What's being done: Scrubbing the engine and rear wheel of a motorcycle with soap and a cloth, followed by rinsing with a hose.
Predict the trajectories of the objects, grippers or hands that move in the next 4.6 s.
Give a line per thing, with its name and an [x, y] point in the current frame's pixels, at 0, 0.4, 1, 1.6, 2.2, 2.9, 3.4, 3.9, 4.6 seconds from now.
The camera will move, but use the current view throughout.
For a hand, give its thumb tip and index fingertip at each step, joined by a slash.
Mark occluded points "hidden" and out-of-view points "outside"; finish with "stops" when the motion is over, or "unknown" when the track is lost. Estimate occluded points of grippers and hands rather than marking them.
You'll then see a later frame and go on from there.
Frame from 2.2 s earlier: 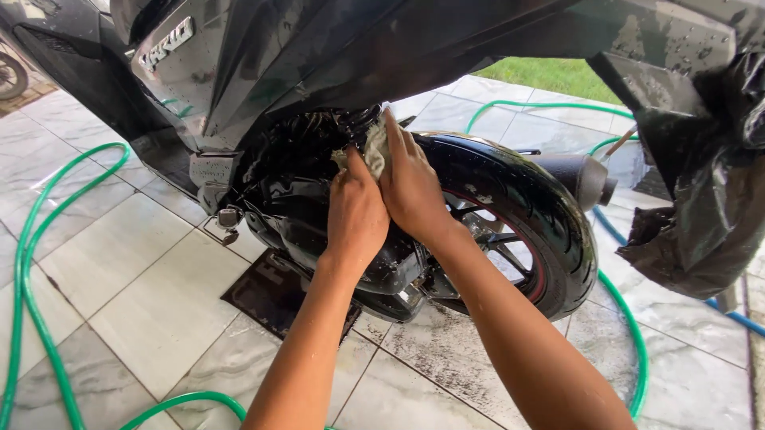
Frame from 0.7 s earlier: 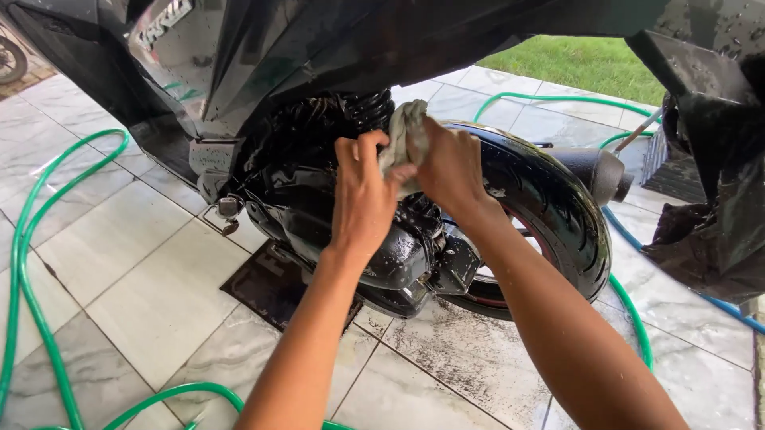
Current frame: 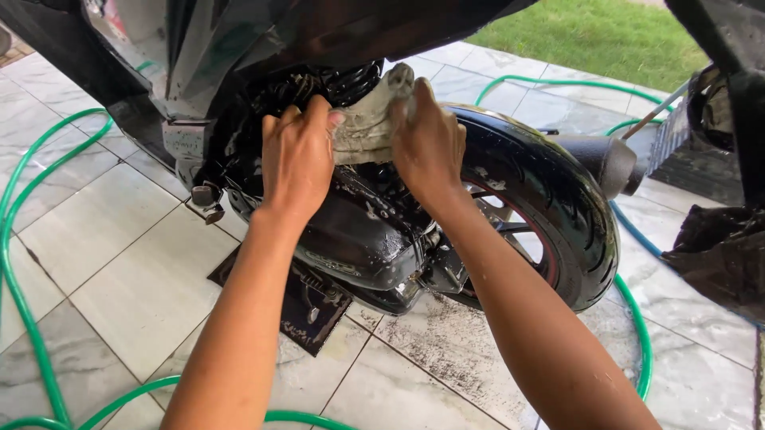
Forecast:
soapy beige cloth: [365, 125] [364, 131] [376, 123] [391, 230] [440, 224] [348, 107] [370, 97] [338, 81] [382, 86]
left hand: [323, 132]/[330, 119] [316, 131]/[313, 132] [350, 136]/[335, 128] [349, 230]/[371, 194] [366, 148]/[357, 133] [303, 148]/[296, 98] [307, 127]/[309, 89] [289, 112]/[309, 111] [354, 128]/[354, 118]
right hand: [402, 98]/[409, 106] [387, 99]/[384, 116] [381, 70]/[382, 59] [426, 256]/[389, 215] [400, 144]/[390, 132] [365, 102]/[398, 99] [403, 67]/[414, 91] [386, 70]/[397, 58] [423, 80]/[426, 79]

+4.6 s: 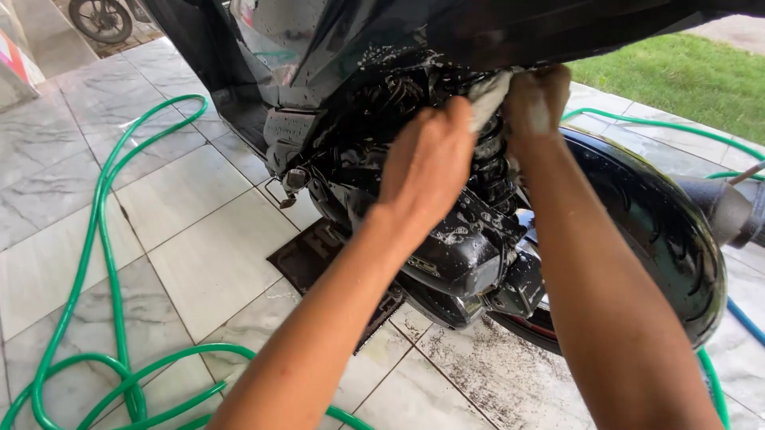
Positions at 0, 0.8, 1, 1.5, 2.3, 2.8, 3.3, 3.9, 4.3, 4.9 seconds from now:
soapy beige cloth: [488, 98] [482, 110] [477, 108] [471, 113] [525, 94] [525, 102] [500, 143] [492, 164] [503, 158] [496, 202]
left hand: [457, 134]/[459, 125] [449, 147]/[452, 134] [461, 133]/[455, 128] [469, 148]/[466, 126] [446, 121]/[447, 141] [435, 143]/[439, 155] [460, 188]/[489, 151] [458, 175]/[470, 145] [476, 176]/[476, 142] [479, 177]/[466, 147]
right hand: [525, 97]/[531, 95] [492, 49]/[483, 31] [482, 59]/[471, 46] [481, 135]/[501, 76] [545, 93]/[529, 87] [550, 86]/[551, 60] [468, 171]/[485, 143] [486, 172]/[490, 167] [502, 178]/[507, 149] [530, 238]/[482, 202]

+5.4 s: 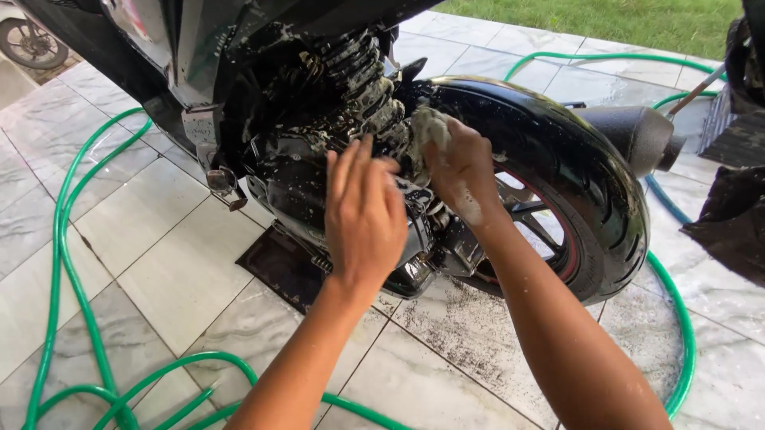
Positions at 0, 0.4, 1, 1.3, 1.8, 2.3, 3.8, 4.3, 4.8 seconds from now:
soapy beige cloth: [426, 134] [429, 185] [362, 123] [366, 150] [354, 166] [315, 117] [346, 131] [378, 181] [482, 178]
left hand: [390, 177]/[394, 165] [347, 150]/[360, 137] [394, 149]/[349, 90] [335, 148]/[339, 139] [285, 182]/[283, 151] [253, 196]/[260, 172] [259, 128]/[274, 123] [291, 181]/[299, 149] [445, 290]/[443, 257]
right hand: [438, 192]/[420, 158] [426, 202]/[415, 197] [378, 115]/[361, 94] [328, 200]/[333, 141] [363, 203]/[355, 182] [334, 159]/[338, 156] [279, 141]/[311, 131] [305, 208]/[304, 186] [482, 213]/[473, 192]

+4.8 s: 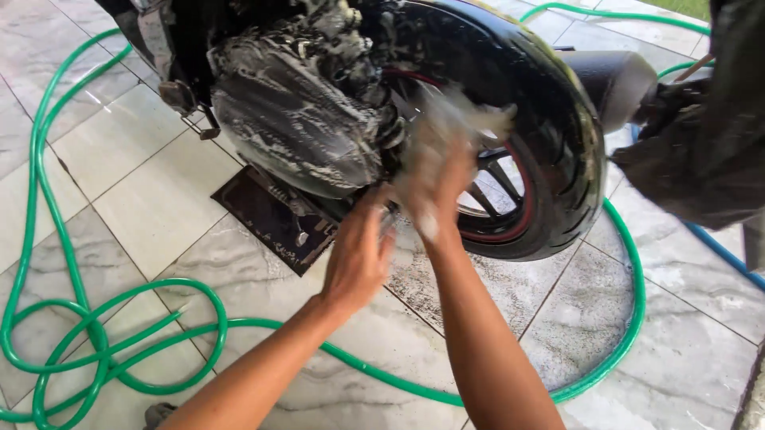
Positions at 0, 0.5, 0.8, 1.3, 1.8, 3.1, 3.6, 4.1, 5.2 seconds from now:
soapy beige cloth: [448, 117] [412, 118] [412, 189] [397, 172] [426, 160] [401, 238] [378, 226] [425, 230] [415, 240]
left hand: [390, 226]/[391, 192] [396, 177]/[382, 178] [392, 215]/[405, 215] [382, 197]/[399, 187] [402, 208]/[418, 207] [396, 255]/[380, 233] [366, 259]/[345, 227] [419, 226]/[426, 228] [396, 242]/[398, 245]
right hand: [443, 154]/[440, 132] [384, 172]/[397, 156] [393, 219]/[408, 209] [411, 210]/[418, 190] [417, 211]/[403, 186] [402, 247]/[392, 236] [366, 252]/[378, 226] [410, 228]/[444, 220] [427, 211]/[419, 222]

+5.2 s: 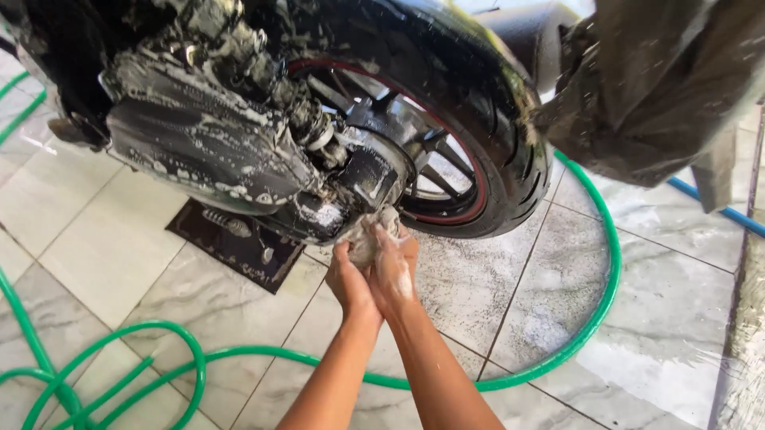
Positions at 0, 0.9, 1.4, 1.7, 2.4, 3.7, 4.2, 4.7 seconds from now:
soapy beige cloth: [373, 233] [369, 253] [406, 183] [412, 150] [402, 213] [449, 210] [475, 196] [482, 198]
black motorcycle rear wheel with red rim stripe: [412, 125] [412, 125] [412, 125] [412, 125] [412, 125] [422, 110] [413, 114] [405, 105]
left hand: [353, 239]/[358, 241] [347, 245]/[367, 240] [340, 206]/[351, 189] [331, 223]/[348, 215] [410, 227]/[394, 202] [463, 221]/[450, 202] [479, 204]/[468, 182] [488, 216]/[484, 186]
right hand: [377, 201]/[375, 213] [362, 240]/[362, 255] [409, 171]/[433, 159] [412, 176]/[426, 157] [415, 199]/[430, 190] [503, 214]/[528, 198] [481, 233]/[488, 210] [491, 185]/[542, 143]

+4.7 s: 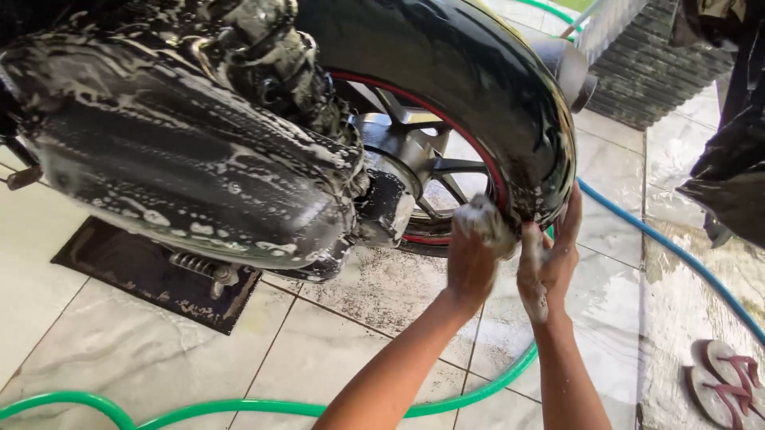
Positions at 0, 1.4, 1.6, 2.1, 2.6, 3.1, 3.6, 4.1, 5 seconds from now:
soapy beige cloth: [485, 223] [458, 237] [503, 214] [453, 237] [444, 230] [462, 226] [503, 210] [454, 198] [366, 245]
left hand: [490, 240]/[488, 212] [474, 242]/[467, 223] [517, 219]/[504, 201] [472, 233]/[470, 217] [453, 251]/[450, 230] [465, 237]/[469, 217] [503, 226]/[504, 204] [438, 302]/[454, 235] [307, 404]/[319, 358]
right hand: [528, 220]/[582, 183] [542, 196]/[583, 157] [551, 214]/[573, 192] [503, 241]/[515, 217] [530, 227]/[557, 207] [529, 237]/[568, 196] [482, 255]/[495, 243] [450, 200]/[451, 182] [358, 259]/[362, 251]

